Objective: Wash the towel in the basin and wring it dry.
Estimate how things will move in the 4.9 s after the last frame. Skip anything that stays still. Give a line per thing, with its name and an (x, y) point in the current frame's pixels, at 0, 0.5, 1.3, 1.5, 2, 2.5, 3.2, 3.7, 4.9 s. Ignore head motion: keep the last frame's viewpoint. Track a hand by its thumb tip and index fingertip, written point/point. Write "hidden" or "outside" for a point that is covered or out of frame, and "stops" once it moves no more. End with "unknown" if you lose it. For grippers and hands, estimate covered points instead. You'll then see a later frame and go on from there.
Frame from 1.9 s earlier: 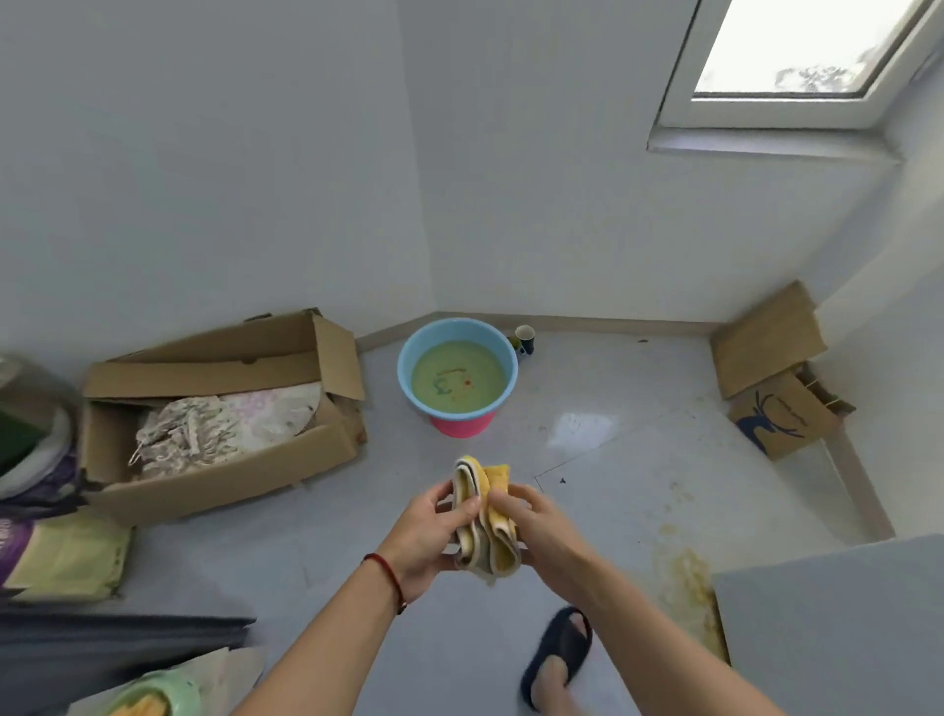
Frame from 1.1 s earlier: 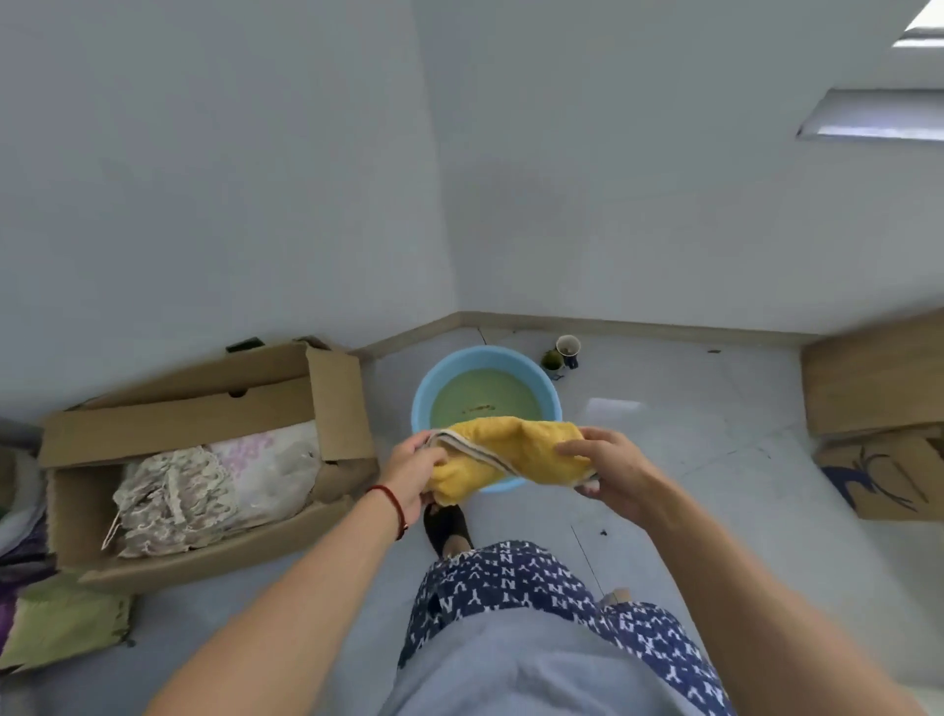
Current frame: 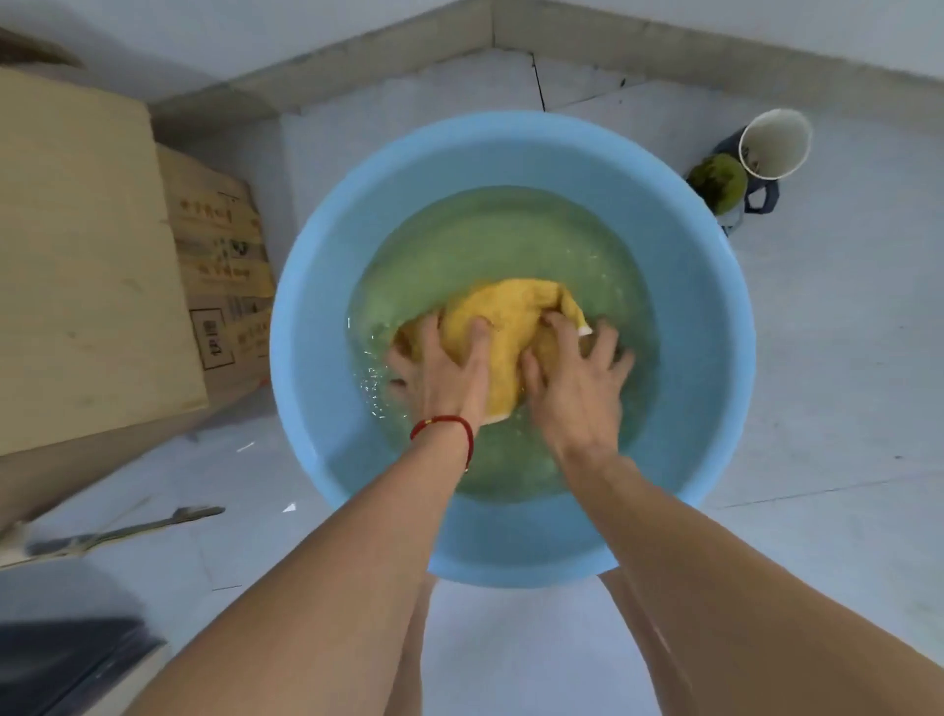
yellow towel with white trim: (499, 340) (497, 368) (485, 387) (476, 350) (485, 358) (490, 373) (486, 389) (526, 440) (405, 444)
left hand: (480, 325)/(441, 311) (424, 354)/(418, 352) (432, 347)/(440, 347) (451, 323)/(481, 340) (437, 345)/(423, 356) (471, 348)/(460, 357) (461, 339)/(470, 362) (553, 410)/(542, 372) (407, 431)/(431, 367)
right hand: (532, 356)/(555, 316) (564, 359)/(575, 339) (535, 354)/(543, 318) (480, 329)/(462, 339) (515, 339)/(530, 317) (523, 309)/(545, 312) (493, 304)/(508, 350) (616, 352)/(601, 291) (392, 572)/(431, 365)

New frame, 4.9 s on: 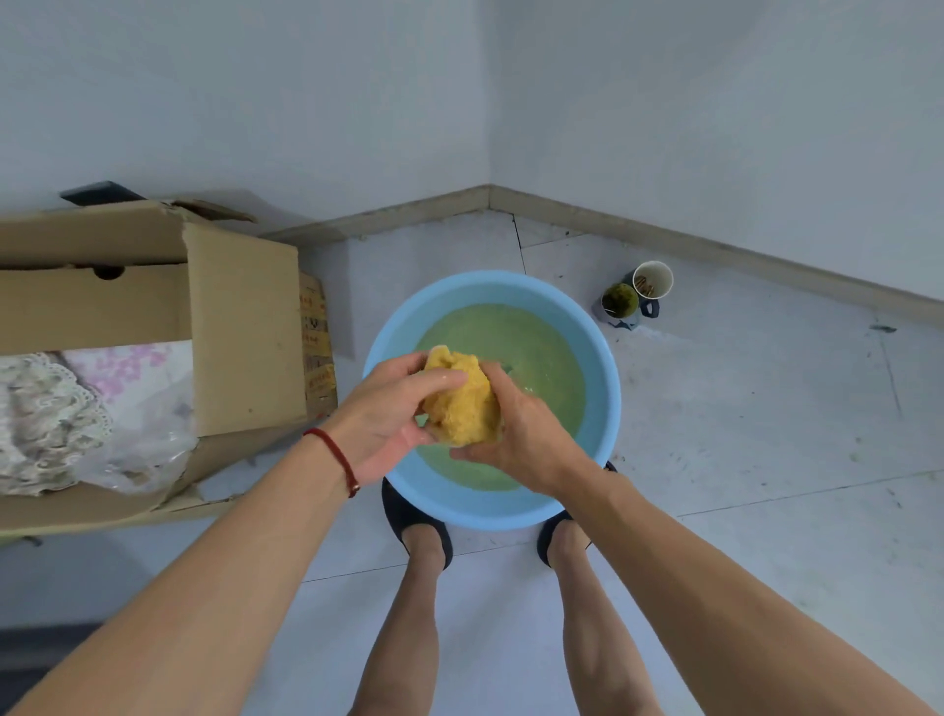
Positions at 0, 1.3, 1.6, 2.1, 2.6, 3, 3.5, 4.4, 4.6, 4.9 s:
yellow towel with white trim: (462, 399) (487, 426) (488, 421) (513, 432) (495, 408) (526, 424) (499, 430) (521, 428) (508, 415) (499, 415)
left hand: (470, 385)/(473, 373) (458, 391)/(472, 391) (471, 451)/(463, 443) (487, 408)/(511, 399) (496, 466)/(496, 451) (501, 391)/(512, 388) (465, 418)/(474, 416) (502, 375)/(508, 375) (466, 388)/(492, 383) (459, 417)/(472, 409)
right hand: (451, 451)/(468, 377) (455, 454)/(464, 452) (502, 436)/(495, 407) (519, 370)/(476, 406) (517, 437)/(515, 406) (535, 362)/(463, 415) (484, 453)/(501, 440) (508, 410)/(452, 440) (501, 458)/(510, 457) (508, 411)/(502, 392)

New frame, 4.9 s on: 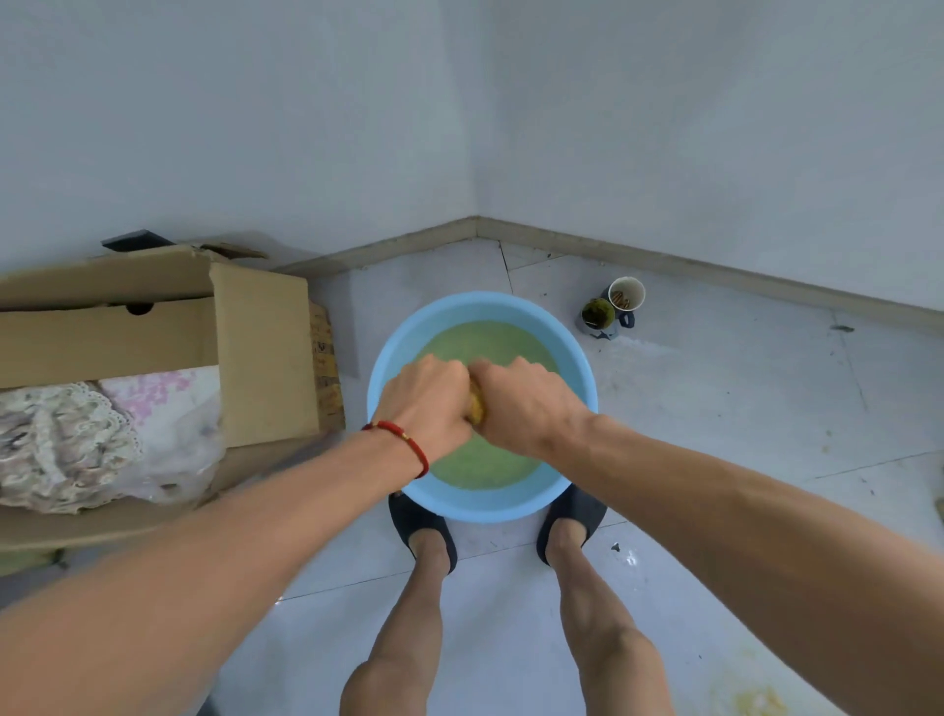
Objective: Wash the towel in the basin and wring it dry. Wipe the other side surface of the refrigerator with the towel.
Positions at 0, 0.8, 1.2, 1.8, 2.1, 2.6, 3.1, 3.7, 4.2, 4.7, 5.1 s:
yellow towel with white trim: (475, 406) (389, 326) (336, 214) hidden hidden hidden hidden hidden hidden hidden hidden
left hand: (442, 408)/(452, 402) (354, 376)/(344, 399) unknown
right hand: (482, 403)/(477, 388) (459, 280)/(415, 221) (240, 449)/(414, 213) unknown

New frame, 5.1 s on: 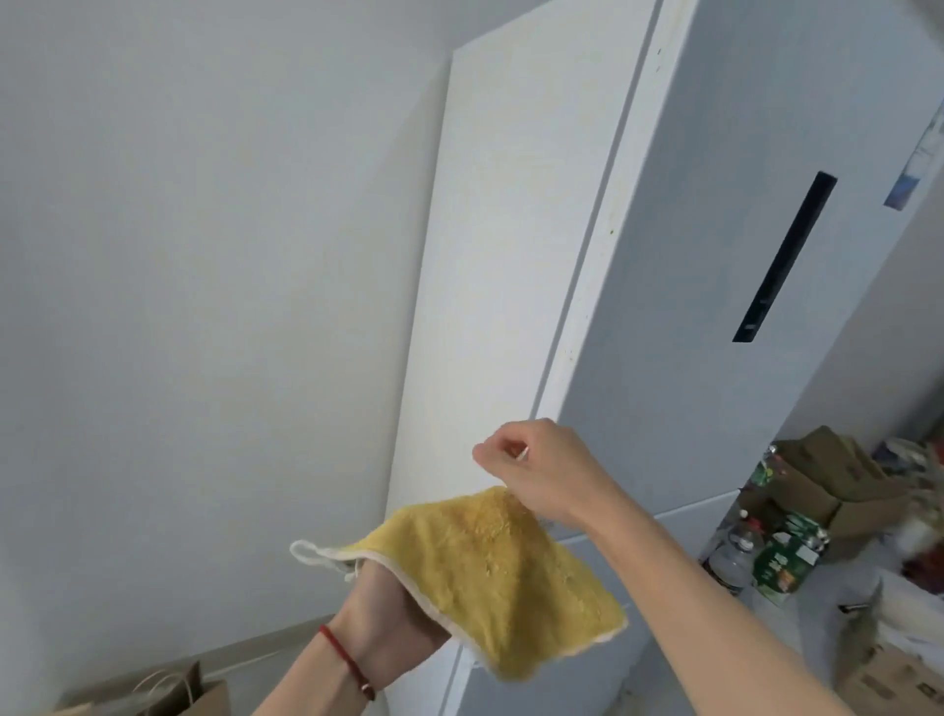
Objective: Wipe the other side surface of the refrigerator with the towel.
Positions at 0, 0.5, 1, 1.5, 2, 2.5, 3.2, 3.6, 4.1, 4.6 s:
yellow towel with white trim: (487, 576) (388, 599) (396, 533) (457, 364) (598, 242) outside (666, 50) outside (593, 246) (575, 323)
left hand: (449, 519)/(486, 524) (314, 558)/(350, 576) (367, 521)/(362, 497) (436, 325)/(455, 328) (618, 270)/(599, 207) outside (697, 54)/outside outside (626, 262)/(607, 190) (599, 346)/(575, 284)
right hand: (473, 442)/(485, 472) (426, 526)/(421, 521) (427, 476)/(437, 471) (548, 367)/(545, 343) (657, 399)/(647, 374) (673, 183)/(687, 136) (702, 186)/(711, 145) (724, 208)/(731, 165) (679, 255)/(678, 211) (671, 301)/(674, 259)

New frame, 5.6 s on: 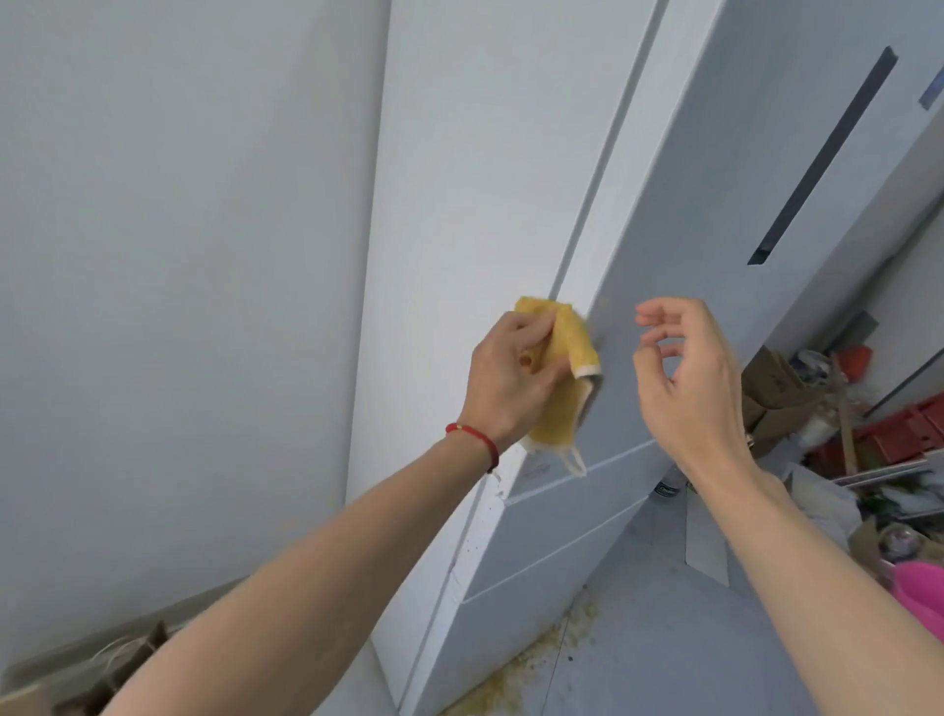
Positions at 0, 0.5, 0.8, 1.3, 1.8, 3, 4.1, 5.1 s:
yellow towel with white trim: (555, 369) (529, 351) (554, 356) (551, 404) (555, 386) (518, 430) (492, 522) (455, 548)
left hand: (576, 358)/(564, 315) (500, 344)/(546, 317) (498, 329)/(541, 323) (475, 359)/(513, 349) (406, 415)/(435, 410) (378, 434)/(402, 432) (383, 522)/(405, 518) (370, 530)/(393, 516)
right hand: (650, 345)/(645, 314) (537, 370)/(541, 328) (534, 405)/(540, 398) (550, 408)/(547, 396) (582, 389)/(556, 357) (524, 434)/(527, 431) (497, 537)/(493, 516) (496, 569)/(500, 558)

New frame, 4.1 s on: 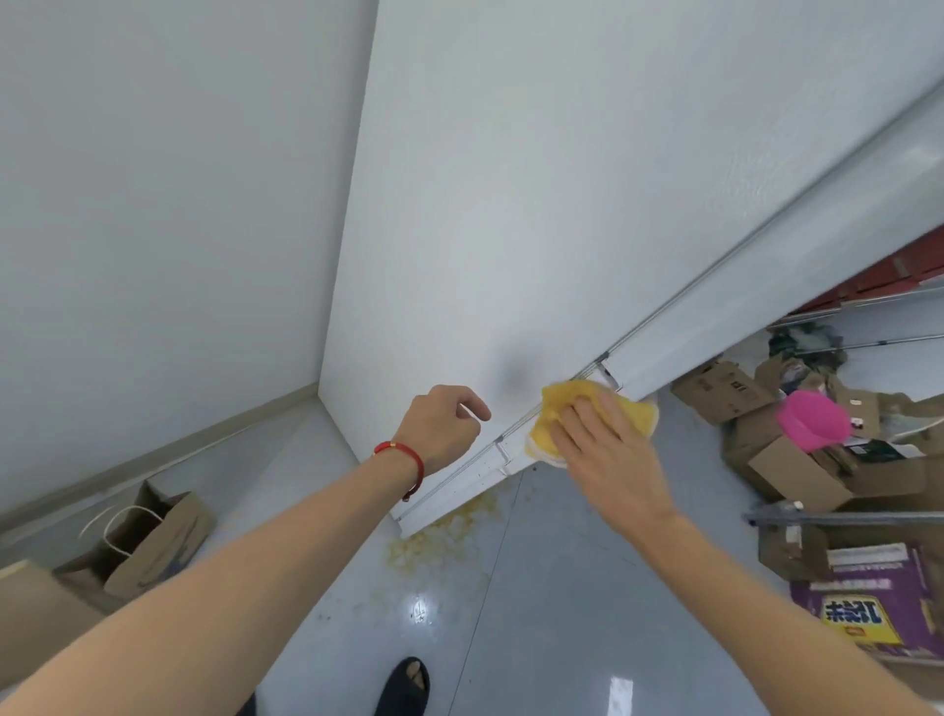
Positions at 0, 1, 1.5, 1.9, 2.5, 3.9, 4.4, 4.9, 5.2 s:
yellow towel with white trim: (583, 419) (525, 437) (565, 422) (554, 434) (531, 441) (457, 493) (430, 511) (431, 508) (429, 501)
left hand: (462, 425)/(489, 420) (440, 429)/(461, 410) (447, 427)/(474, 413) (401, 422)/(427, 407) (379, 471)/(399, 452) (394, 554)/(407, 513) (383, 518)/(406, 499) (378, 513)/(386, 500) (361, 519)/(365, 508)
right hand: (593, 438)/(581, 411) (579, 462)/(577, 448) (586, 447)/(602, 440) (579, 463)/(591, 440) (540, 465)/(513, 426) (454, 512)/(437, 490) (418, 526)/(421, 506) (432, 511)/(431, 501) (419, 505)/(420, 489)

